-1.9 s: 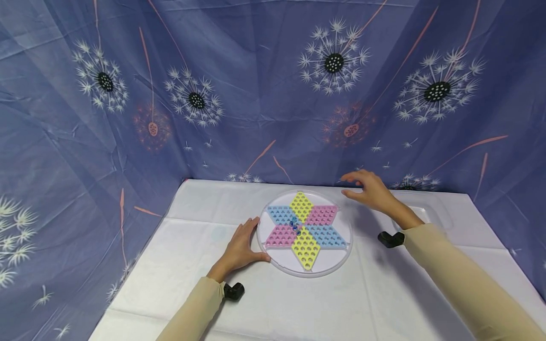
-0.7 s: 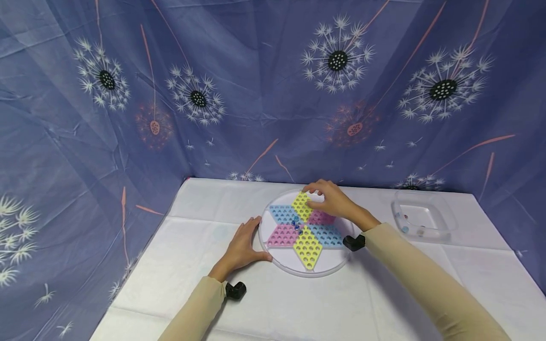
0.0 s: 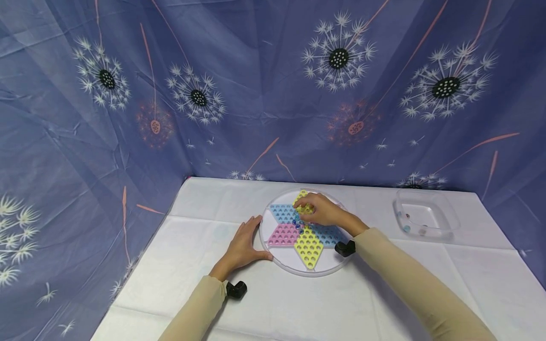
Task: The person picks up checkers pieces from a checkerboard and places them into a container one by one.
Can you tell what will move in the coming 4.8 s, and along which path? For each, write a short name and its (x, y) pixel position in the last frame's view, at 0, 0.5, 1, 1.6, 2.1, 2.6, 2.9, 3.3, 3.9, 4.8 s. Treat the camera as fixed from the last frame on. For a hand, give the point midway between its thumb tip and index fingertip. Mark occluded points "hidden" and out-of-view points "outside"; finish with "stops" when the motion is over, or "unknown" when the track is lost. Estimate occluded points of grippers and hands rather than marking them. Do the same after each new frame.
light blue marble: (297, 218) (297, 218) (297, 217) (297, 218) (297, 217) (298, 216) (296, 209) (294, 206) (295, 208) (311, 199)
right hand: (302, 213) (302, 219) (302, 220) (302, 220) (302, 220) (302, 218) (301, 212) (299, 209) (299, 210) (316, 202)

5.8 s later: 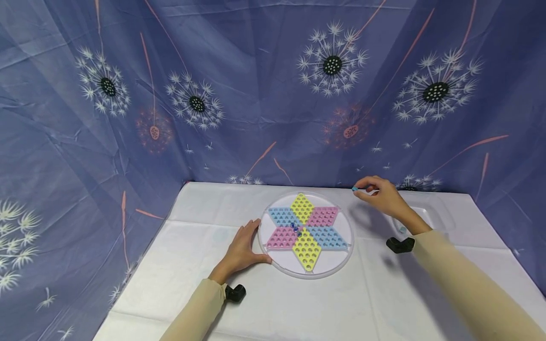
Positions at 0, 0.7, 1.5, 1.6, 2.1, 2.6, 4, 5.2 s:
light blue marble: (355, 189) (395, 192) (406, 197) (405, 198) (403, 202) (403, 202) (403, 215) (403, 215)
right hand: (360, 191) (402, 193) (411, 197) (410, 198) (408, 202) (409, 202) (410, 199) (389, 190)

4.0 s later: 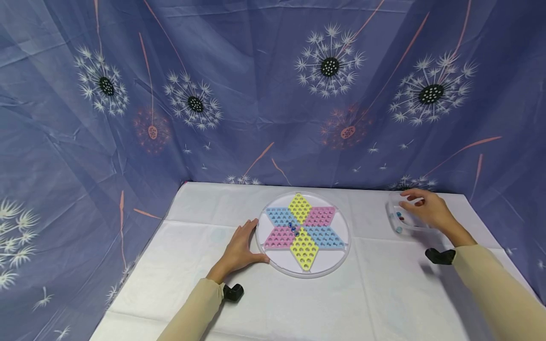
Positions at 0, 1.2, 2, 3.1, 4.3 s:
right hand: (406, 199) (386, 191) (368, 196) (319, 215) (303, 236)

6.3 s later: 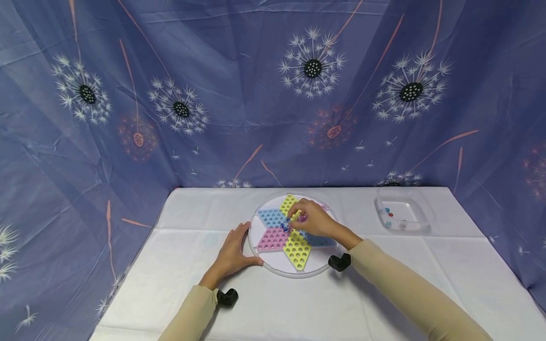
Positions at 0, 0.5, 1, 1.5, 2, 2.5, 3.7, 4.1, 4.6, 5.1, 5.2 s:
dark blue marble: (288, 221) (287, 218) (289, 216) (301, 211) (315, 208) (328, 206) (371, 196) (384, 193) (388, 196) stops
right hand: (293, 223) (293, 218) (295, 218) (308, 214) (321, 210) (334, 207) (378, 198) (390, 194) (394, 198) stops

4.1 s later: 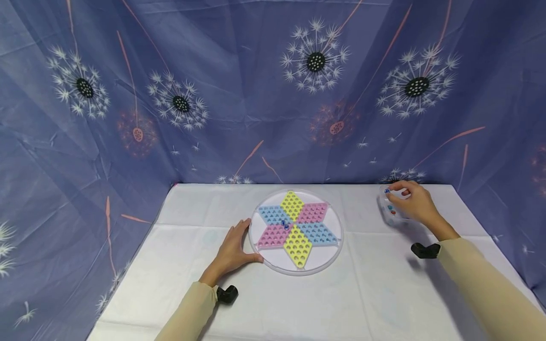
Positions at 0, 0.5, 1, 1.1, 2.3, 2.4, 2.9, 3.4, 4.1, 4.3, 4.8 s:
right hand: (393, 192) (397, 196) (397, 197) (396, 197) (394, 190) (393, 189) (390, 184) (386, 184) (361, 184) (351, 185) (330, 190)

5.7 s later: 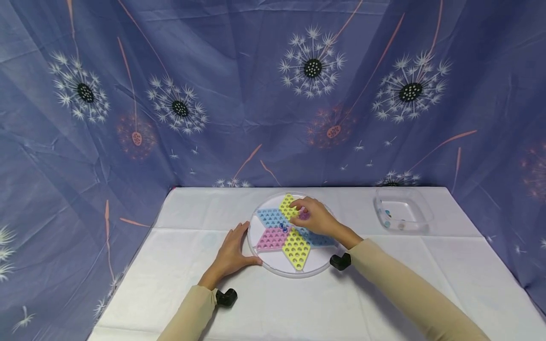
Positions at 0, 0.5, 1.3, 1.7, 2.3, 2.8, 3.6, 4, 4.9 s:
dark blue marble: (284, 229) (284, 229) (285, 229) (285, 229) (286, 227) (283, 212) (289, 208) (297, 204) (335, 194)
right hand: (295, 214) (289, 228) (290, 233) (290, 233) (291, 228) (289, 215) (294, 211) (303, 207) (341, 197)

